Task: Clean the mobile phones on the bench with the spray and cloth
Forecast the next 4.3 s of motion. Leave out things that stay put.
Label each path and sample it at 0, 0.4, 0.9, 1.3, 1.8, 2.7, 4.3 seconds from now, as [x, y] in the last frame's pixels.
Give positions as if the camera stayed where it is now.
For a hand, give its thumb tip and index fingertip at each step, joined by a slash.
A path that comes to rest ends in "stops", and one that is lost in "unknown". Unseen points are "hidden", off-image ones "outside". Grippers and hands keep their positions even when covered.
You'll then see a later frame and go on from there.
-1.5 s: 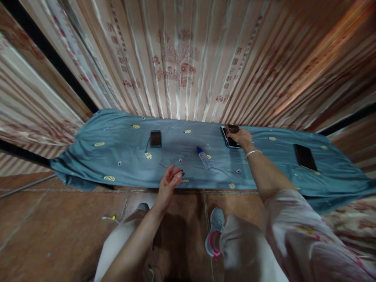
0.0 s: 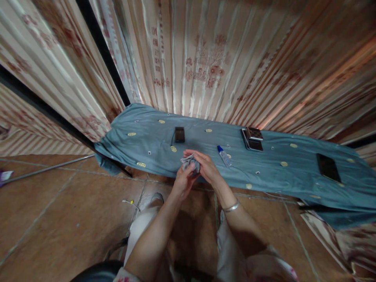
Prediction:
clear spray bottle with blue cap: [224, 156] [224, 156] [221, 154] [214, 168] [202, 170] [207, 170] [223, 154]
right hand: [193, 154]/[187, 152] [205, 155]/[201, 151] [217, 155]/[216, 155] [214, 161]/[203, 154] [199, 176]/[196, 157] [202, 174]/[199, 160] [209, 155]/[203, 156]

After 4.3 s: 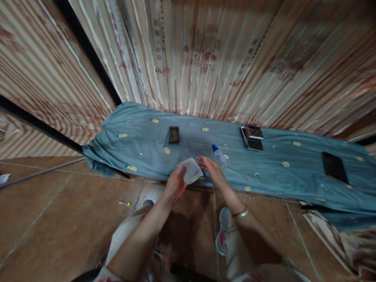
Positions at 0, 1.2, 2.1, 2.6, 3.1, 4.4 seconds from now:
small grey cleaning cloth: [191, 170] [195, 166] [194, 160] [185, 163] [190, 160] [194, 157]
black flip phone: [174, 135] hidden [187, 169] [182, 170] [185, 168] [192, 172]
right hand: [203, 158]/[198, 157] [202, 161]/[199, 161] [197, 168]/[191, 159] [190, 175]/[183, 162] [194, 168]/[188, 159] [199, 166]/[194, 157]

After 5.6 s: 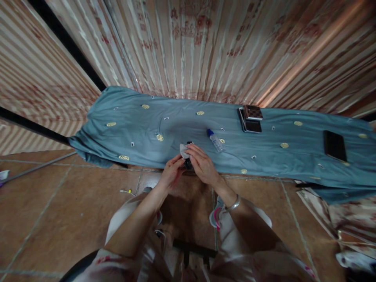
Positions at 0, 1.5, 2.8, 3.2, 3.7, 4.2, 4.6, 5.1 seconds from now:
small grey cleaning cloth: [184, 150] [193, 148] hidden [197, 161] [195, 165] [188, 155] [192, 147] [187, 156]
black flip phone: [188, 160] [189, 150] [189, 159] [186, 157] [182, 153] [182, 151] [192, 159] [183, 152]
left hand: [187, 159]/[189, 154] [187, 156]/[186, 147] [194, 165]/[188, 154] [191, 162]/[181, 151] [189, 162]/[175, 144] [187, 156]/[182, 150] [194, 164]/[194, 155] [182, 150]/[185, 153]
right hand: [192, 156]/[182, 152] [193, 151]/[190, 144] unknown

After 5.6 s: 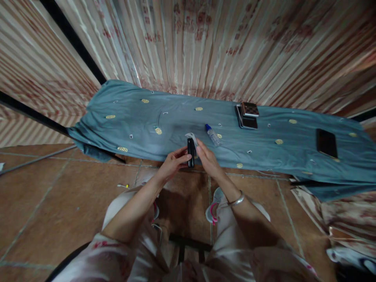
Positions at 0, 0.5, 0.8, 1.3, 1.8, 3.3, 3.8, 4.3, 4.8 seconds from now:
small grey cleaning cloth: [193, 139] [198, 144] [196, 141] [191, 147] [193, 142] [187, 151] [189, 146] [195, 143] [195, 141]
black flip phone: [191, 153] [194, 157] [192, 152] [183, 144] [191, 151] [176, 142] [185, 146] [192, 152] [194, 155]
left hand: [192, 156]/[193, 146] [196, 161]/[198, 151] [193, 157]/[195, 147] [186, 148]/[185, 141] [193, 154]/[190, 144] [179, 142]/[179, 143] [190, 151]/[185, 139] [195, 156]/[194, 144] [198, 161]/[194, 146]
right hand: [197, 147]/[191, 137] [205, 140]/[193, 142] [198, 144]/[191, 144] [192, 152]/[185, 148] [196, 149]/[190, 141] [190, 154]/[183, 147] [193, 152]/[186, 146] [198, 149]/[191, 142] [202, 148]/[193, 139]

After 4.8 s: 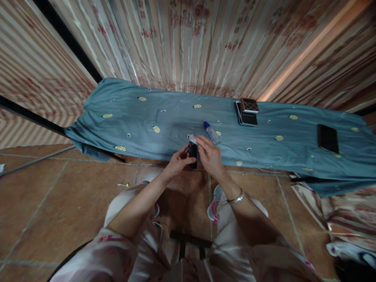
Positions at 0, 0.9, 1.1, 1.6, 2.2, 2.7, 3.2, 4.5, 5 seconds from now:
small grey cleaning cloth: [193, 139] [190, 141] [191, 140] [183, 146] [189, 142] [191, 141] [189, 143] [218, 143] [221, 144]
black flip phone: [193, 154] [189, 151] [191, 152] [179, 142] [186, 147] [191, 152] [189, 149] [197, 145] [200, 152]
left hand: [197, 159]/[193, 144] [193, 159]/[188, 147] [195, 158]/[192, 149] [183, 146]/[183, 146] [187, 149]/[189, 149] [194, 155]/[196, 152] [191, 149]/[192, 149] [188, 151]/[197, 154] [188, 158]/[203, 162]
right hand: [200, 146]/[191, 137] [199, 148]/[190, 139] [199, 147]/[189, 137] [192, 152]/[181, 145] [197, 150]/[186, 143] [197, 147]/[188, 142] [197, 149]/[187, 145] [219, 131]/[215, 132] [217, 128]/[215, 133]

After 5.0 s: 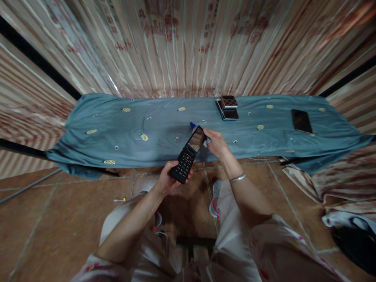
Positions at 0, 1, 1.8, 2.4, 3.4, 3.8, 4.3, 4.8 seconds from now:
small grey cleaning cloth: [207, 142] [185, 127] [174, 131] [171, 136] [182, 132] [185, 129] [183, 135] [184, 135]
black flip phone: [189, 153] [180, 148] [175, 154] [174, 153] [181, 152] [180, 150] [174, 145] [175, 145]
left hand: [178, 161]/[193, 162] [173, 149]/[186, 155] [170, 151]/[179, 157] [168, 151]/[176, 157] [176, 153]/[183, 161] [174, 150]/[182, 157] [168, 147]/[178, 151] [168, 147]/[180, 151]
right hand: [201, 128]/[201, 132] [185, 142]/[179, 130] [176, 142]/[170, 135] [178, 146]/[166, 140] [187, 140]/[179, 133] [189, 137]/[183, 129] [185, 140]/[179, 134] [187, 140]/[181, 133]

